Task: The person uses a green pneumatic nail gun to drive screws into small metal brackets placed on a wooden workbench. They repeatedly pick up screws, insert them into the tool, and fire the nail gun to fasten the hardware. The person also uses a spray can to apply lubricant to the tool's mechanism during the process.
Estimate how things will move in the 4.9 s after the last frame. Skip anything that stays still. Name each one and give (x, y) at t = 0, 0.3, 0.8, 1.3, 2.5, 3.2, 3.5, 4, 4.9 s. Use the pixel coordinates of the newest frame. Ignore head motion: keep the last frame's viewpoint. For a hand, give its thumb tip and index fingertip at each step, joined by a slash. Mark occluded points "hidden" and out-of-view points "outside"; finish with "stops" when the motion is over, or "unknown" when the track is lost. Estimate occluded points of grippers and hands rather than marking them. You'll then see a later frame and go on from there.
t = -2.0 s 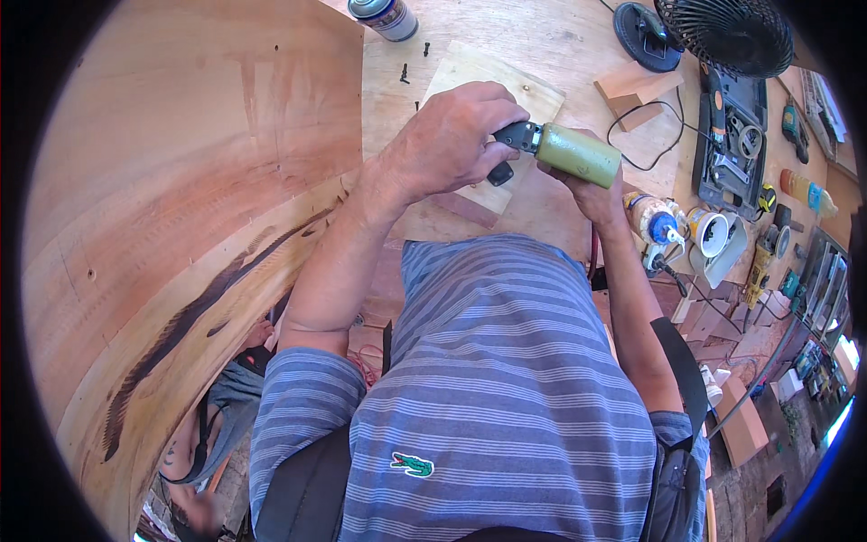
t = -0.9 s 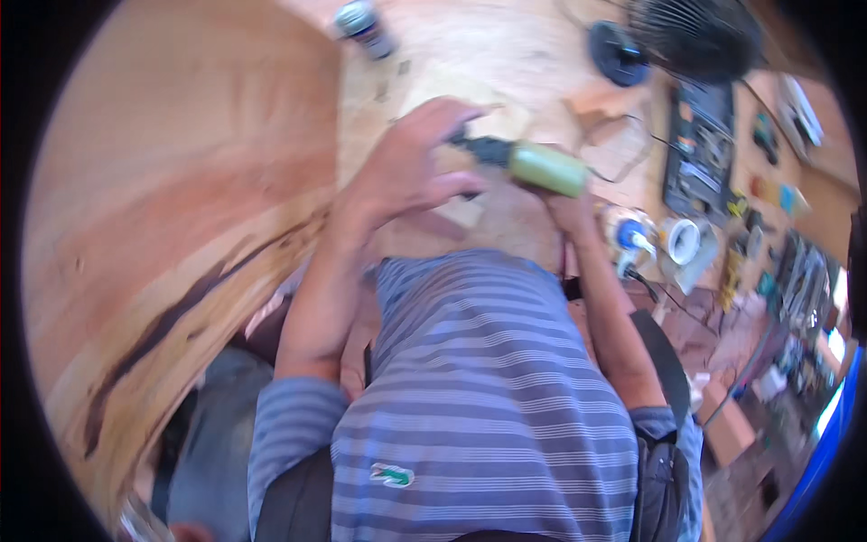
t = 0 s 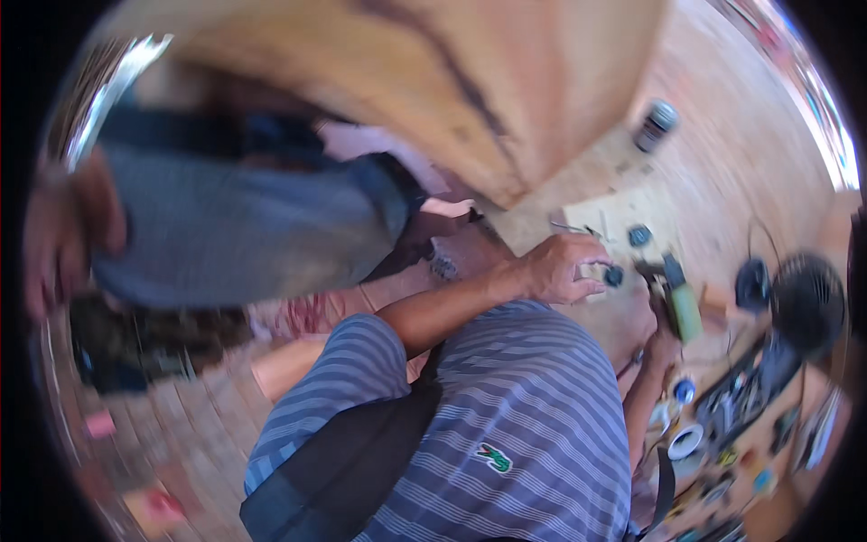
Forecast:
left hand: (600, 288)/(609, 263) (484, 294)/(475, 279) (331, 398)/(309, 398) (301, 416)/(276, 410) (452, 328)/(450, 322) (562, 242)/(566, 233) (572, 224)/(577, 220) (578, 223)/(583, 219) (604, 190)/(608, 187)

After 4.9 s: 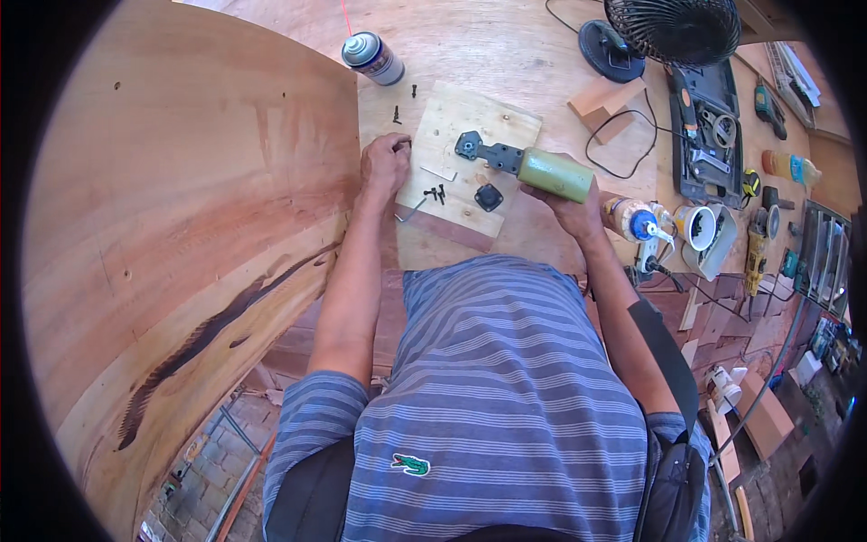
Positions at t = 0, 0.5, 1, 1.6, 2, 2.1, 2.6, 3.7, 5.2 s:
green pneumatic nail gun: (538, 168) (547, 170) (546, 170) (545, 170) (547, 171) (548, 171) (555, 171) (540, 167) (522, 160)
left hand: (404, 147)/(407, 139) (406, 150)/(407, 138) (408, 145)/(410, 135) (404, 145)/(407, 135) (399, 118)/(396, 108) (404, 107)/(402, 98) (386, 115)/(385, 107) (417, 100)/(415, 91) (503, 145)/(506, 134)

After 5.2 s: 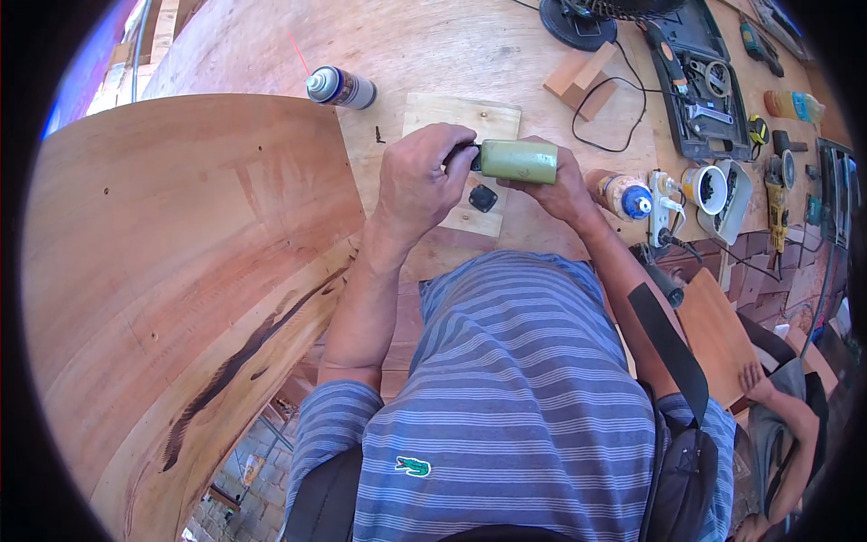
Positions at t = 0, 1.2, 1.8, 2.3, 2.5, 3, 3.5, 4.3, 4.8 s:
left hand: (471, 150)/(470, 138) (468, 157)/(477, 142) (466, 150)/(472, 138) (475, 155)/(473, 140) (469, 152)/(474, 140) (469, 154)/(477, 140) (472, 146)/(482, 138) (485, 168)/(490, 134) (477, 170)/(488, 138)

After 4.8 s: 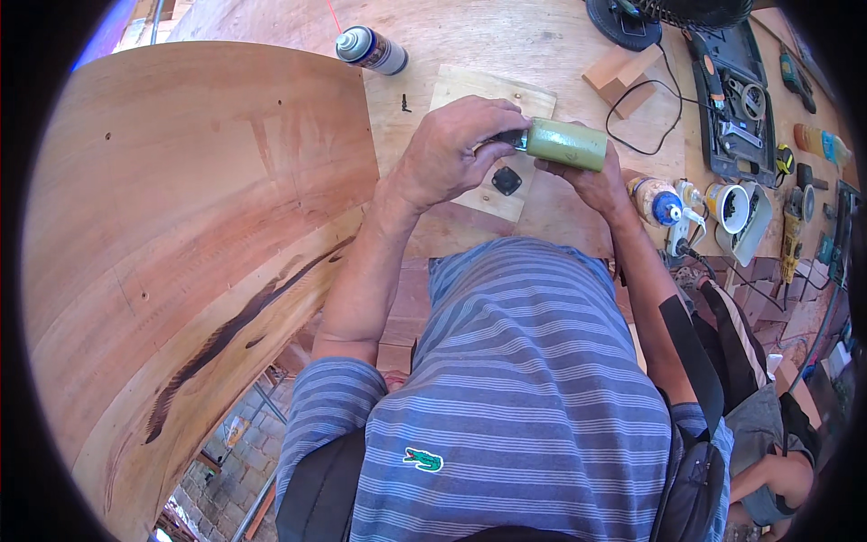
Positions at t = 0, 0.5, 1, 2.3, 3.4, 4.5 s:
green pneumatic nail gun: (546, 140) (549, 137) (552, 136) (546, 143) (508, 125) (543, 146)
left hand: (510, 150)/(527, 119) (509, 145)/(513, 107) (519, 147)/(526, 113) (519, 159)/(523, 106) (476, 111)/(485, 102) (517, 137)/(521, 126)
right hand: (539, 167)/(540, 139) (544, 167)/(544, 138) (544, 166)/(546, 138) (542, 170)/(542, 144) (510, 161)/(519, 128) (537, 171)/(539, 144)

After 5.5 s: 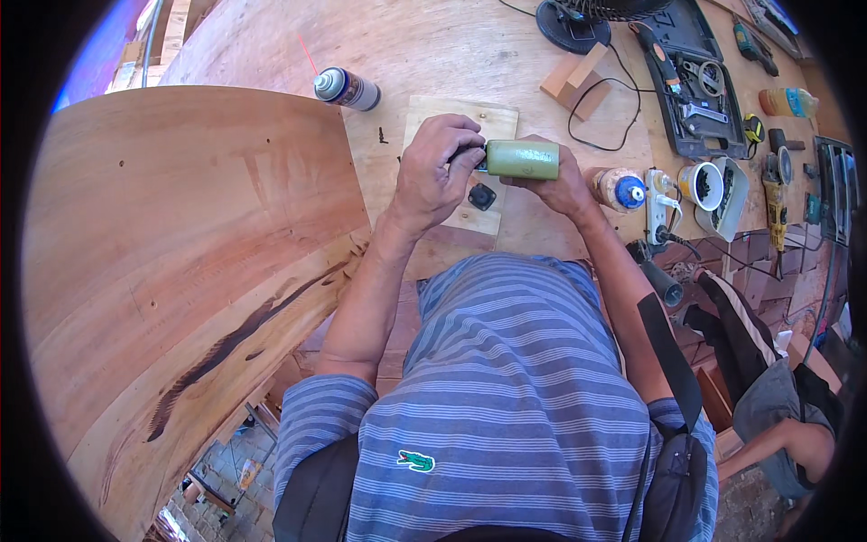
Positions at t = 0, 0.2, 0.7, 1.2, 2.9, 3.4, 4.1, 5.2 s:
green pneumatic nail gun: (504, 159) (504, 160) (510, 157) (509, 156) (494, 153) (485, 164) (484, 159) (478, 161)
left hand: (476, 152)/(479, 141) (477, 156)/(477, 145) (483, 173)/(479, 140) stops
right hand: (505, 183)/(502, 159) (505, 184)/(502, 158) (511, 182)/(506, 157) (511, 180)/(506, 156) (501, 171)/(493, 132) (487, 158)/(492, 149) (483, 151)/(491, 141) (483, 155)/(483, 147)

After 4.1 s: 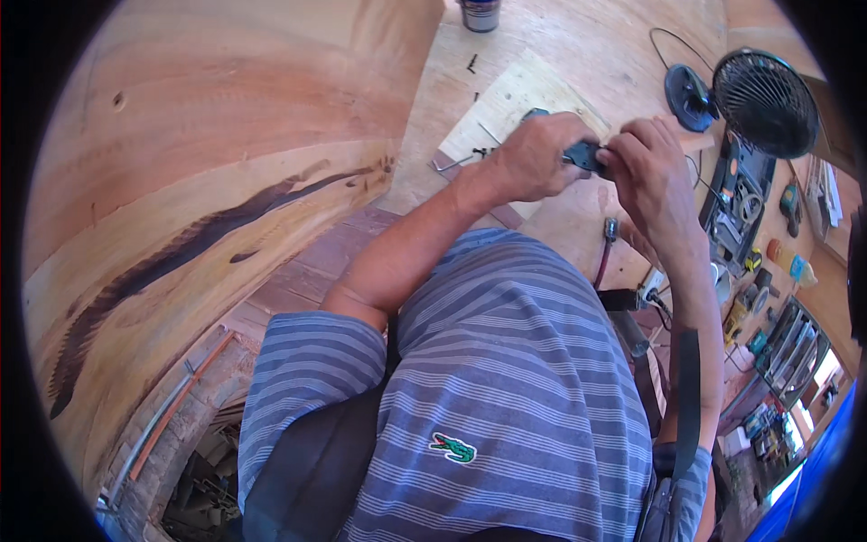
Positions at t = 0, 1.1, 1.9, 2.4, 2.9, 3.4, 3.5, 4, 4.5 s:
green pneumatic nail gun: (595, 160) (590, 159) (599, 165) (599, 166) (581, 156) stops
left hand: (580, 170)/(593, 145) (580, 173)/(589, 146) (565, 171)/(581, 141) (563, 175)/(576, 141) (558, 168)/(571, 139) (554, 166)/(572, 135) (552, 165)/(571, 134) (560, 164)/(578, 138) (564, 165)/(578, 139)
right hand: (605, 156)/(619, 155) (605, 160)/(611, 154) (592, 187)/(606, 147) (591, 186)/(606, 148) (593, 163)/(593, 143) (588, 158)/(588, 144) (588, 156)/(585, 142) (596, 161)/(594, 148) (595, 161)/(597, 146)

